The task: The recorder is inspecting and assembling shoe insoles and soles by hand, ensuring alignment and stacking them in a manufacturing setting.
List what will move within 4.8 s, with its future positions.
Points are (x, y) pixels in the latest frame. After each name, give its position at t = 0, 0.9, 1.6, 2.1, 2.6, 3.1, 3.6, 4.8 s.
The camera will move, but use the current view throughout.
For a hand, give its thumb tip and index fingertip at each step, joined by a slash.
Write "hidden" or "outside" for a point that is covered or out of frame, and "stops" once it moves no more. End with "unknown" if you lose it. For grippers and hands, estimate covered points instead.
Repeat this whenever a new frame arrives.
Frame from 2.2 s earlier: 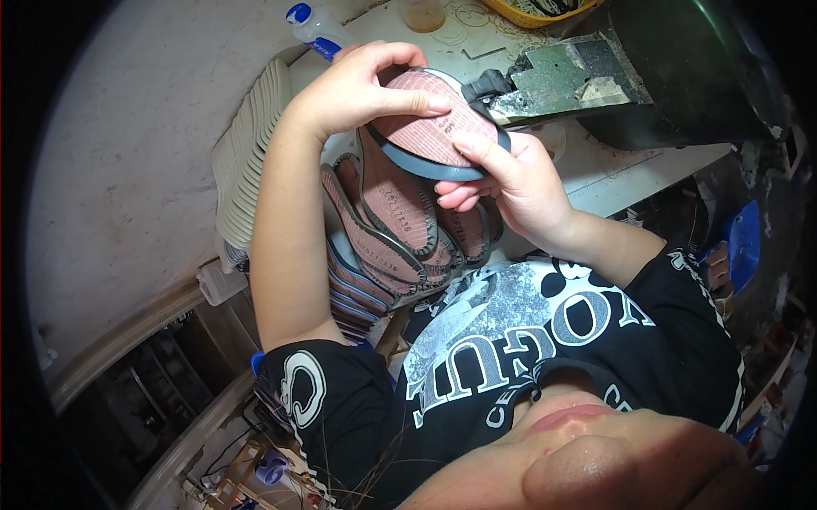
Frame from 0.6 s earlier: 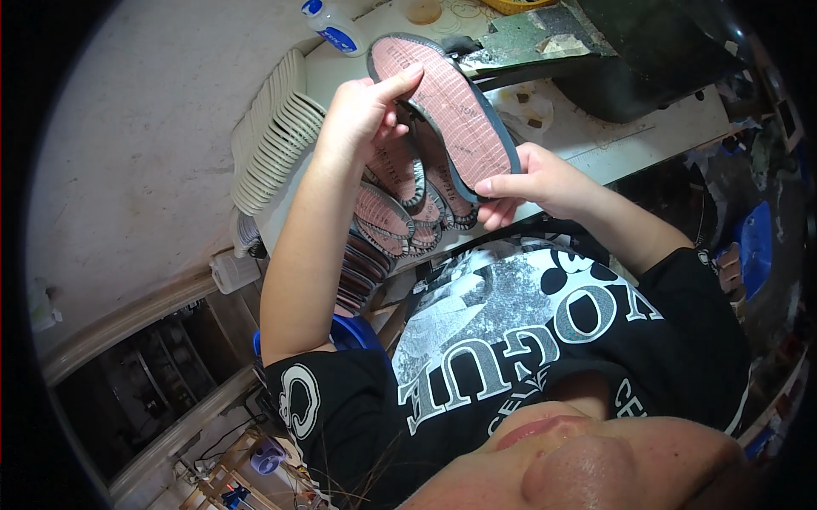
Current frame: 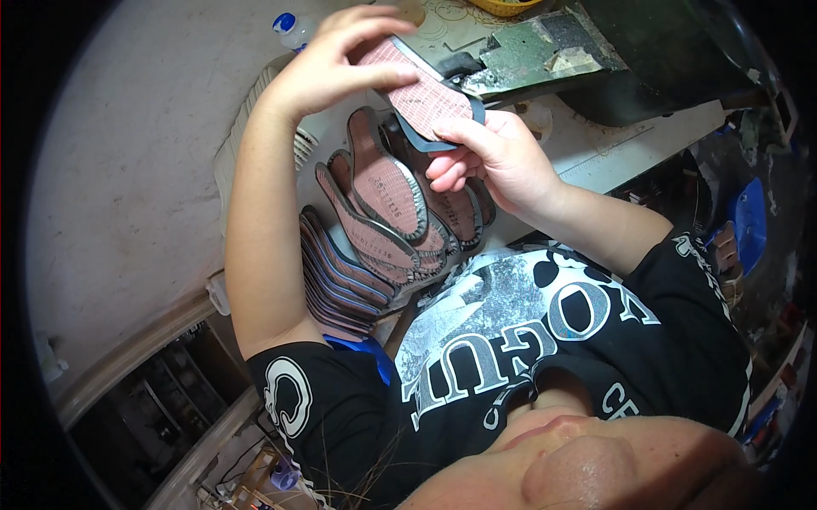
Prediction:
pink insole with dark edging: (419, 96) (396, 189) (463, 138) (397, 167) (399, 171) (408, 176) (417, 161) (406, 118)
left hand: (396, 66)/(380, 28) (423, 111)/(405, 135) (412, 72)/(390, 118) (355, 121)/(362, 112) (404, 163)/(380, 130) (390, 157)/(374, 134) (416, 152)/(398, 130) (344, 68)/(347, 92)
right hand: (445, 121)/(430, 149) (450, 103)/(438, 125) (513, 140)/(500, 161) (439, 178)/(436, 164) (458, 160)/(456, 154) (443, 159)/(450, 162) (456, 158)/(465, 150) (440, 143)/(429, 149)

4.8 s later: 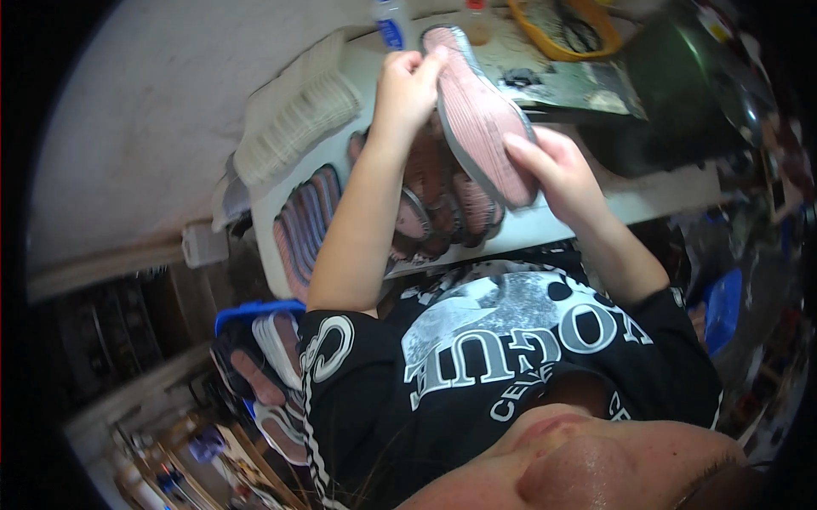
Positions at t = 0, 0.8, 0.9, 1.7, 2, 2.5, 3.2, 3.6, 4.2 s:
pink insole with dark edging: (479, 117) (474, 173) stops
pink insole with dark edging: (288, 261) (289, 259) (292, 246) (488, 159) (496, 129) (503, 114) (509, 122) (492, 111) (457, 146)
left hand: (439, 54)/(427, 77) (297, 251)/(262, 252) (305, 246)/(268, 236) (508, 146)/(481, 121) (487, 79)/(461, 73) (490, 57)/(453, 66) (477, 112)/(467, 86) (482, 94)/(466, 88) (462, 114)/(435, 118)
right hand: (511, 145)/(494, 149) (476, 224)/(462, 194) (474, 232)/(458, 202) (497, 198)/(493, 205) (517, 196)/(492, 186) (526, 175)/(507, 181) (517, 132)/(487, 142) (526, 120)/(498, 124) (501, 111)/(482, 120)

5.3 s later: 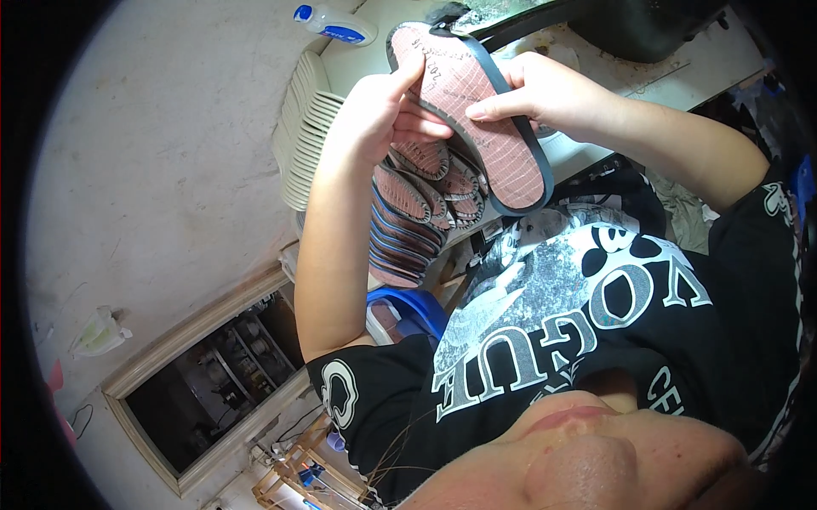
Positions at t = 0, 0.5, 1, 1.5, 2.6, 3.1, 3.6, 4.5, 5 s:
pink insole with dark edging: (470, 112) (469, 106) (447, 78) (453, 94) (503, 132) (411, 224) (413, 194) stops
pink insole with dark edging: hidden hidden hidden hidden hidden hidden (381, 287) (353, 209) (395, 158)
left hand: (423, 65)/(436, 93) (424, 64)/(420, 92) (404, 46)/(374, 39) (458, 92)/(431, 78) (447, 64)/(431, 115) (359, 174)/(385, 179) (385, 260)/(377, 271) (436, 166)/(419, 145) (419, 72)/(404, 75)
right hand: (470, 120)/(469, 116) (517, 174)/(513, 181) (485, 116)/(472, 134) (483, 83)/(474, 117) (542, 162)/(531, 168) (459, 258)/(441, 232) (472, 190)/(453, 164) (472, 180)/(488, 182) (491, 156)/(480, 159)

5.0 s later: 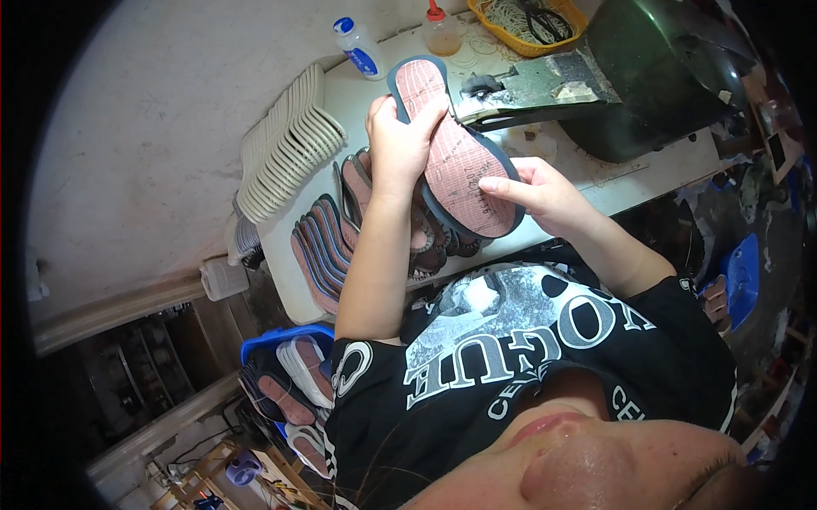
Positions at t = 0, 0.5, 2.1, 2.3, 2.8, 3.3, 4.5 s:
pink insole with dark edging: (453, 150) (471, 128) (466, 167) (474, 164) (465, 140) (456, 104) (487, 178)
left hand: (441, 104)/(421, 102) (446, 69)/(424, 87) (465, 111)/(448, 141) (466, 117)/(443, 146) (448, 99)/(423, 113) (434, 68)/(406, 46) (463, 112)/(436, 145)
right hand: (487, 187)/(471, 189) (496, 174)/(479, 183) (470, 177)/(472, 188) (477, 168)/(473, 180) (489, 196)/(482, 207) (490, 137)/(472, 158) (490, 148)/(483, 167)

